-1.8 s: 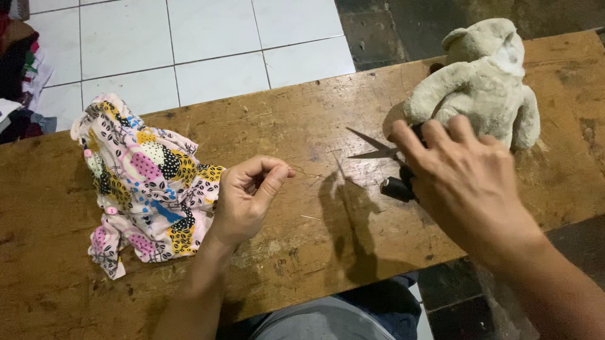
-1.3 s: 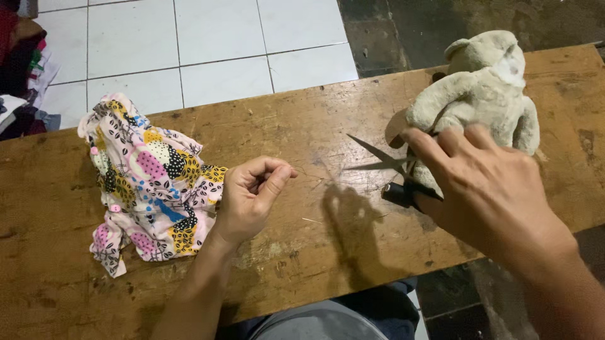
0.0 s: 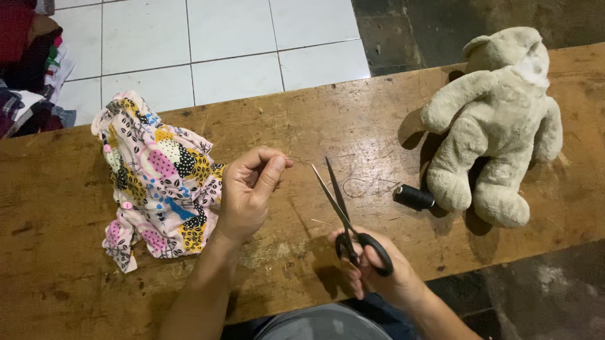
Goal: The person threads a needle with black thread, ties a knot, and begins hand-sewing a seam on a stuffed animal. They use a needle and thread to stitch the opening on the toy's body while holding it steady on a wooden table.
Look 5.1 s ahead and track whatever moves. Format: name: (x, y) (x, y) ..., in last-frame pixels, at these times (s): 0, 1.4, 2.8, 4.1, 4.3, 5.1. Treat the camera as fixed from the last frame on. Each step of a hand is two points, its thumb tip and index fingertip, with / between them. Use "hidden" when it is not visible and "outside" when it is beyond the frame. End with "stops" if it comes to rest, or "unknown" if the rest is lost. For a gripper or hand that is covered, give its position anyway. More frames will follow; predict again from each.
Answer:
black-handled scissors: (348, 225) (342, 214) (330, 213) (328, 214) (329, 218) (332, 220)
strand of black thread: (302, 161) (297, 161) (297, 164) (307, 177) stops
left hand: (281, 162)/(288, 168) (262, 156)/(272, 163) (268, 157)/(280, 164) (276, 167)/(291, 175) stops
right hand: (371, 246)/(333, 240) (357, 235)/(326, 221) (342, 240)/(313, 218) (327, 249)/(320, 218) (328, 252)/(320, 218) (341, 253)/(318, 220)

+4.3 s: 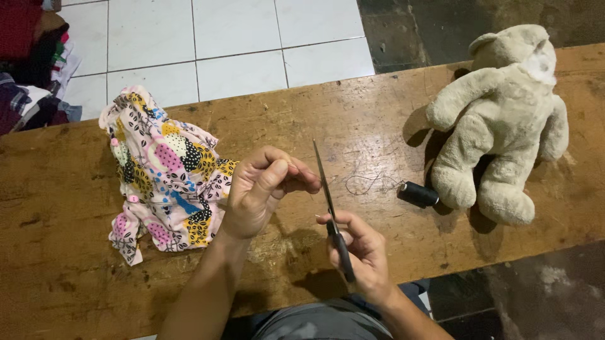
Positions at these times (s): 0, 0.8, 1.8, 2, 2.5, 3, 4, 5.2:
black-handled scissors: (333, 216) (335, 219) (342, 228) (341, 225) (363, 222) (397, 220) (303, 267) (284, 305)
strand of black thread: (312, 176) (311, 177) (321, 189) (324, 194) (327, 191) (318, 184) (243, 212) (280, 239)
left hand: (279, 165)/(294, 172) (279, 165)/(294, 173) (301, 189)/(304, 201) (313, 194)/(311, 207) (312, 192)/(313, 204) (295, 183)/(301, 194) (206, 222)/(223, 229) (252, 244)/(268, 232)
right hand: (331, 250)/(323, 216) (345, 252)/(322, 218) (367, 257)/(323, 232) (363, 253)/(323, 227) (381, 257)/(343, 225) (405, 254)/(376, 218) (331, 256)/(328, 246) (305, 253)/(304, 244)

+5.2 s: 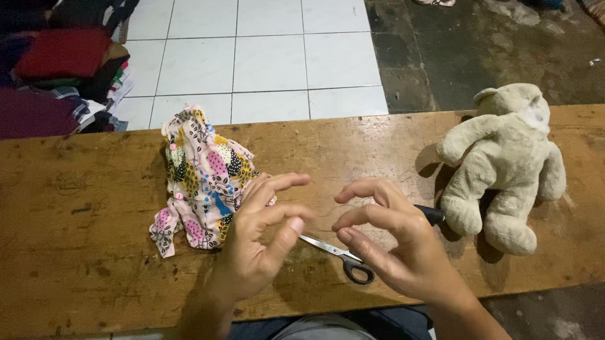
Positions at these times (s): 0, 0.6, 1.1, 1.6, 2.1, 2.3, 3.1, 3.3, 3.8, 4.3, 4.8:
strand of black thread: (320, 225) (342, 230) (341, 232) (348, 237) (355, 240) (353, 239) (349, 241) (349, 240) (351, 239) (353, 244) (354, 246)
left hand: (297, 225)/(309, 220) (331, 239)/(339, 229) (326, 236)/(325, 233) (338, 243)/(340, 236) (347, 245)/(346, 242) (341, 242)/(342, 241) (338, 244)/(342, 240) (337, 245)/(340, 242) (338, 244)/(343, 235) (345, 247)/(344, 247) (342, 249)/(339, 249)
right hand: (341, 238)/(340, 230) (351, 228)/(353, 218) (359, 246)/(360, 231) (354, 246)/(358, 229) (362, 242)/(363, 233) (361, 244)/(361, 231) (357, 243)/(356, 236) (359, 242)/(357, 236) (361, 246)/(361, 239) (360, 251)/(360, 247) (363, 250)/(365, 245)

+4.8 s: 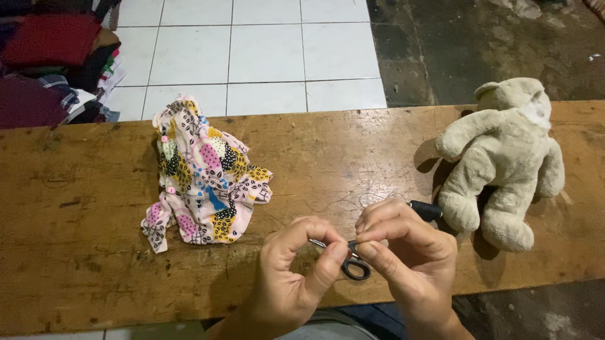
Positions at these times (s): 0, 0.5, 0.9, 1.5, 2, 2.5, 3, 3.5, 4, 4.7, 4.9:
spool of black thread: (424, 211) (424, 211) (424, 211) (424, 211) (435, 197) (399, 172) (360, 153) (361, 162) (360, 173) (356, 193) (354, 200)
strand of black thread: (353, 245) (345, 246) (356, 240) (366, 186) (362, 176) (409, 189) (387, 185) (385, 189) (386, 193) (397, 167) (392, 169)
left hand: (341, 248)/(338, 248) (334, 248)/(338, 251) (343, 252)/(354, 223) (350, 200)/(354, 199) (341, 191)/(345, 188) (400, 190)/(406, 191) (359, 160)/(367, 161) (372, 162)/(375, 164) (371, 165)/(374, 167) (357, 170)/(360, 176) (354, 169)/(358, 176)
right hand: (362, 249)/(364, 244) (357, 255)/(356, 228) (364, 254)/(366, 241) (420, 192)/(422, 179) (423, 213)/(428, 190) (386, 190)/(431, 131) (397, 208)/(389, 197) (420, 196)/(416, 189) (422, 220)/(416, 201) (419, 175)/(423, 164) (409, 170)/(410, 153)

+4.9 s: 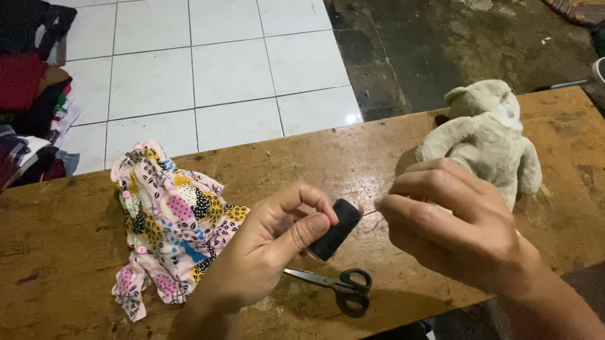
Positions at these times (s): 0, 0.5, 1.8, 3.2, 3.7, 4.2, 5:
spool of black thread: (335, 229) (330, 233) (359, 215) stops
strand of black thread: (367, 213) (351, 222) (324, 204) outside outside outside outside
left hand: (326, 219)/(332, 223) (323, 223)/(330, 226) (309, 206)/(314, 210) outside outside outside outside
right hand: (385, 210)/(383, 196) (370, 220)/(365, 207) (393, 201)/(393, 192) outside outside outside outside

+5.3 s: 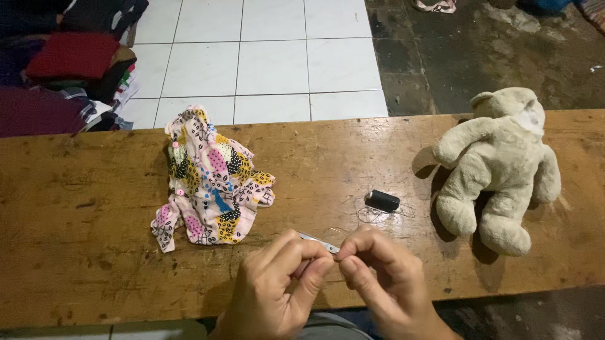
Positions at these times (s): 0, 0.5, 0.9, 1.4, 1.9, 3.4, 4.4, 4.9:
strand of black thread: (336, 259) (339, 262) (335, 258) (327, 254) (329, 250) (334, 255) (333, 262) (322, 256)
left hand: (329, 261)/(322, 260) (334, 272)/(330, 263) (330, 265)/(324, 255) (327, 259)/(319, 251) (318, 254)/(312, 249) (332, 270)/(334, 266) (321, 261)/(330, 264) (321, 274)/(324, 267)
right hand: (347, 262)/(343, 261) (347, 260)/(343, 258) (345, 262)/(341, 259) (337, 264)/(335, 251) (348, 253)/(340, 252) (342, 262)/(343, 248) (331, 268)/(335, 275) (332, 281)/(335, 274)

